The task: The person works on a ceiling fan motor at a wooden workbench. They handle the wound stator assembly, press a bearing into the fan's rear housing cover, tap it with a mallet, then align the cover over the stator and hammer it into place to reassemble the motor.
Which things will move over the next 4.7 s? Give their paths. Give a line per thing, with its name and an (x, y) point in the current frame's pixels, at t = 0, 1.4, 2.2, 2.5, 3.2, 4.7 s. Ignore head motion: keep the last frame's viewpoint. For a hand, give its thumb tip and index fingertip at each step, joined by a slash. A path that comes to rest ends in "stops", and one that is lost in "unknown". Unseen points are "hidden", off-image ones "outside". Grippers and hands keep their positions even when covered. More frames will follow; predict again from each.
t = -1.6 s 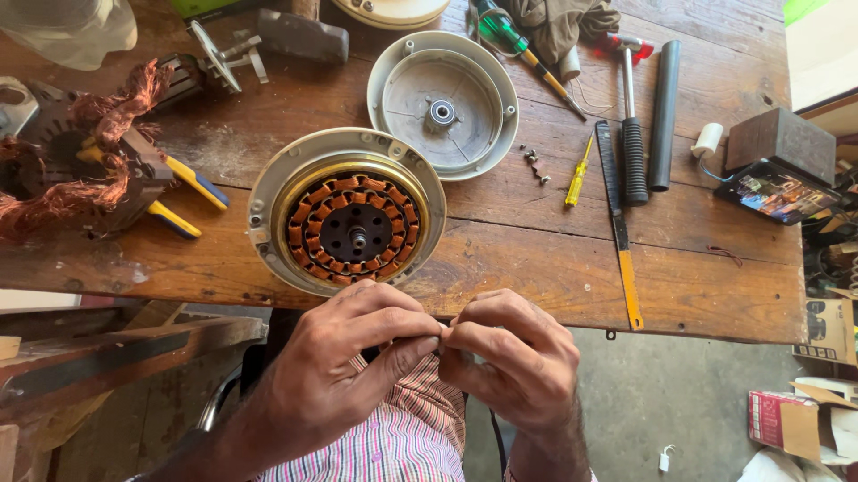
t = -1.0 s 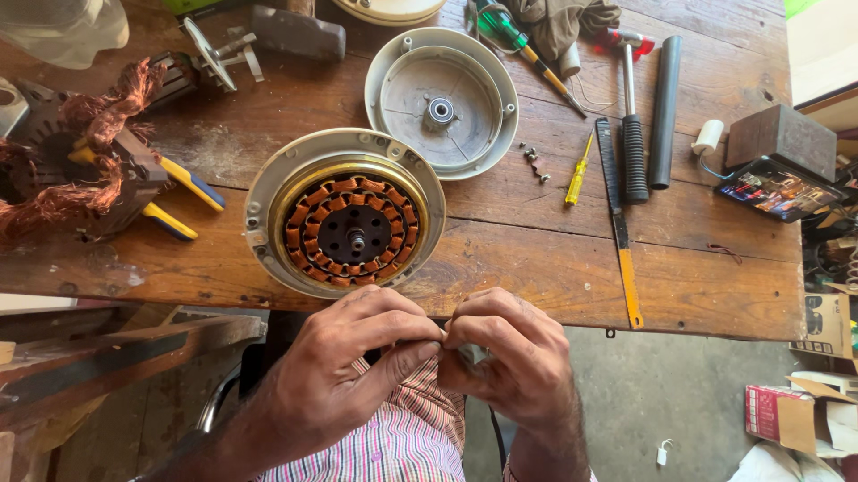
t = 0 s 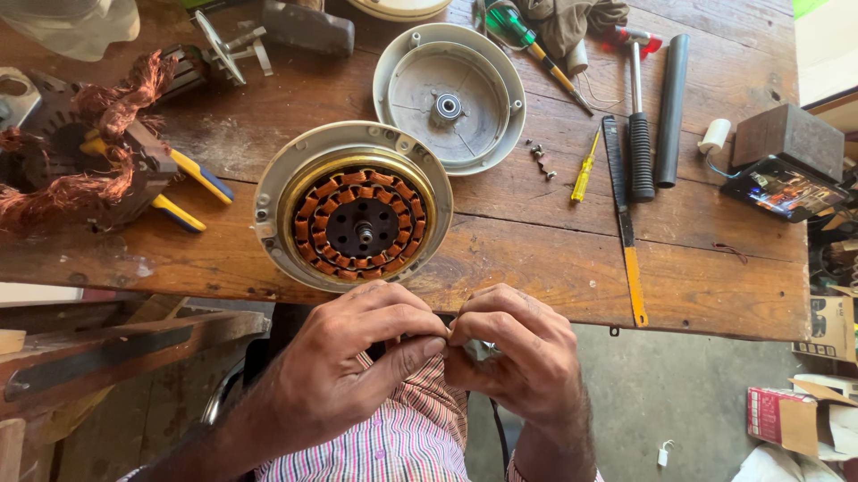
left hand: (435, 357)/(442, 336) (417, 337)/(423, 318) (423, 313)/(426, 298) (430, 292)/(441, 284) (441, 301)/(454, 275) (418, 332)/(418, 286)
right hand: (437, 348)/(461, 328) (424, 350)/(442, 316) (429, 326)/(446, 299) (443, 297)/(461, 282) (461, 276)/(480, 262) (425, 288)/(438, 277)

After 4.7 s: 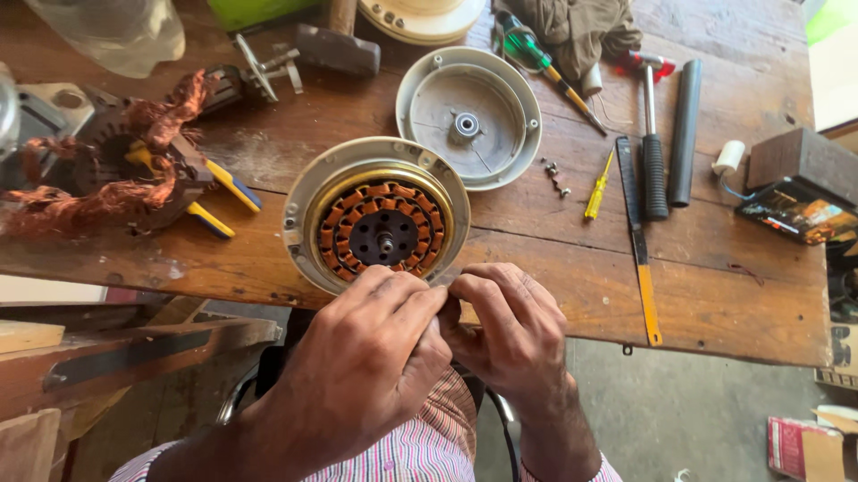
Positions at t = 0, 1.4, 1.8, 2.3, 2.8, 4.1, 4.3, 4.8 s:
left hand: (438, 336)/(439, 292) (409, 331)/(399, 328) (450, 331)/(446, 315) (480, 341)/(474, 316) (499, 355)/(478, 328) (447, 317)/(440, 298) (439, 309)/(443, 303) (443, 321)/(463, 296)
right hand: (444, 295)/(458, 284) (469, 304)/(487, 297) (529, 296)/(514, 298) (527, 310)/(516, 320) (535, 313)/(529, 328) (472, 308)/(474, 303) (484, 303)/(507, 298) (481, 305)/(528, 296)

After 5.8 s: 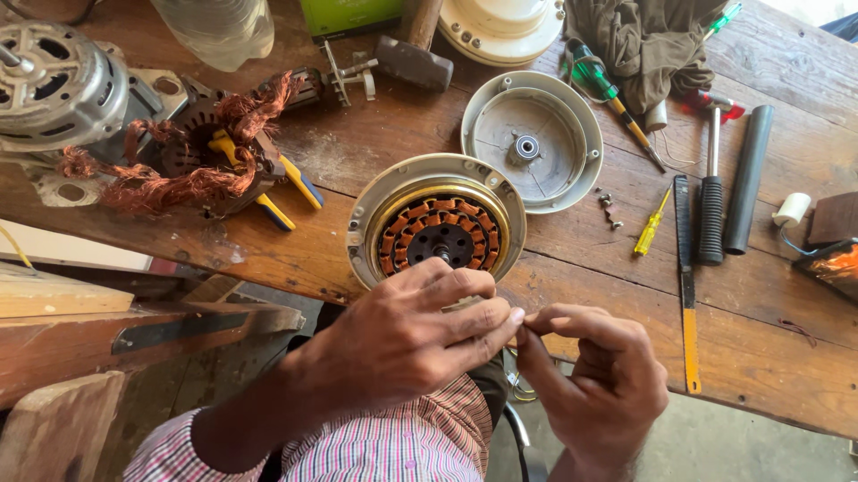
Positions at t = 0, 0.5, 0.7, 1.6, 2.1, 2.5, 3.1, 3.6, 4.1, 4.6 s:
left hand: (478, 355)/(514, 315) (479, 363)/(511, 319) (483, 363)/(515, 319) (486, 362)/(512, 324) (505, 359)/(526, 302) (492, 335)/(486, 314) (396, 212)/(375, 188) (378, 228)/(351, 191) (359, 243)/(336, 199) (342, 243)/(321, 207)
right hand: (521, 337)/(566, 319) (509, 341)/(538, 337) (506, 333)/(540, 335) (508, 329)/(542, 319) (521, 315)/(560, 312) (541, 313)/(573, 315) (582, 298)/(642, 263) (566, 300)/(615, 270) (640, 244)/(663, 195) (539, 233)/(544, 195)

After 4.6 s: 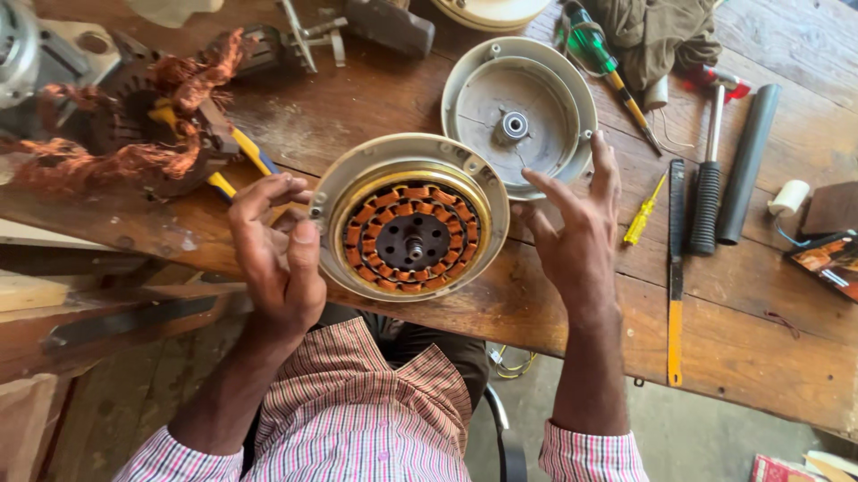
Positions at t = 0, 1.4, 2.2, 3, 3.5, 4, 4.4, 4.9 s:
fan motor housing with copper-wound stator: (409, 220) (394, 221) (394, 221) (394, 221) (397, 208) (397, 211) (396, 208) (381, 215)
round cream fan cover with bearing: (519, 119) (424, 374) (410, 386) (416, 230) (417, 229) (419, 227) (414, 227) (408, 245)
left hand: (307, 226)/(282, 185) (362, 392)/(281, 341) (342, 395)/(279, 317) (368, 283)/(302, 218) (373, 280)/(309, 210) (398, 257)/(316, 165) (454, 209)/(391, 120) (439, 254)/(377, 153)
right hand: (525, 215)/(531, 175) (488, 447)/(505, 432) (480, 429)/(493, 366) (485, 203)/(505, 165) (484, 210)/(507, 168) (488, 200)/(510, 165) (478, 203)/(497, 160) (455, 243)/(500, 180)

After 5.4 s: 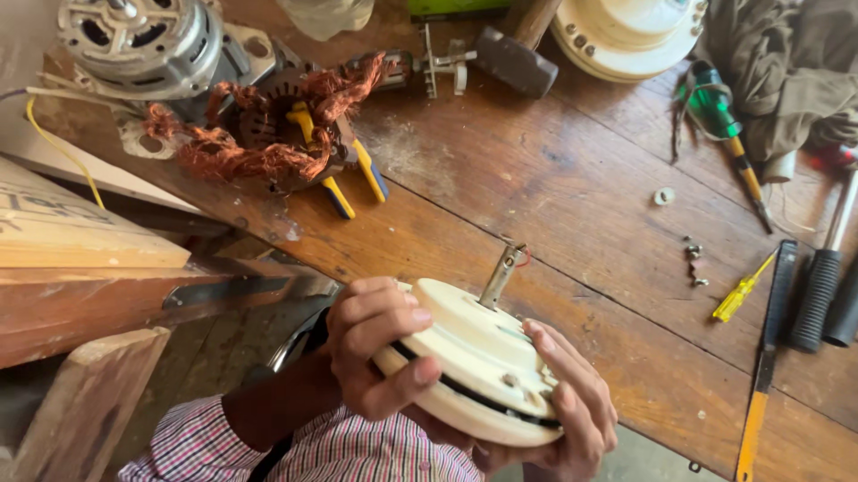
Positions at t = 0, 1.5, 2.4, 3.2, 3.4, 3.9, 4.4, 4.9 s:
round cream fan cover with bearing: (463, 406) (519, 256) (517, 253) (525, 247) stops
red-tipped mallet with black grip: (831, 246) (831, 246) outside (512, 359) (551, 466) (506, 355) (504, 353) (515, 368)
left hand: (446, 386)/(431, 366) (560, 239)/(517, 154) (568, 235)/(525, 149) (577, 236)/(534, 143) (577, 236)/(533, 146) (576, 231)/(536, 141) (577, 227)/(533, 135) (576, 229)/(515, 135)
right hand: (504, 423)/(564, 379) (696, 230)/(690, 207) (854, 388)/(824, 370) (482, 394)/(473, 395) (509, 438)/(500, 422) (485, 389)/(468, 400) (477, 387)/(469, 383) (482, 392)/(478, 375)

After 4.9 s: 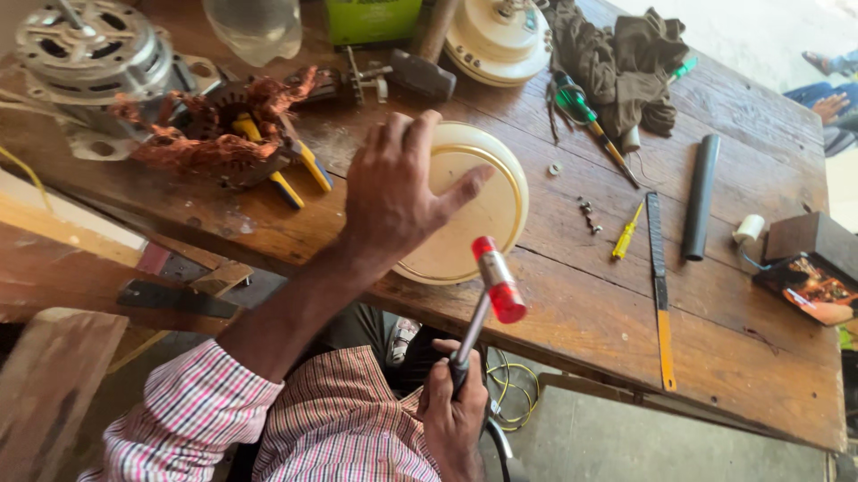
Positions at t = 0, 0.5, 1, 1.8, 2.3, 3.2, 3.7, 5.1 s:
red-tipped mallet with black grip: (469, 340) (489, 351) (511, 415) (456, 321) (513, 356) (476, 328) (467, 314) (545, 339)
left hand: (488, 178)/(430, 116) (489, 176)/(433, 117) (493, 175)/(433, 112) (493, 172)/(431, 111) (493, 174)/(435, 125) (501, 167)/(444, 126) stops
right hand: (443, 362)/(437, 351) (459, 384)/(443, 369) (461, 378)/(444, 392) (441, 355)/(434, 359) (480, 366)/(475, 345) (455, 360)/(448, 362) (460, 350)/(458, 358) (512, 353)/(495, 353)

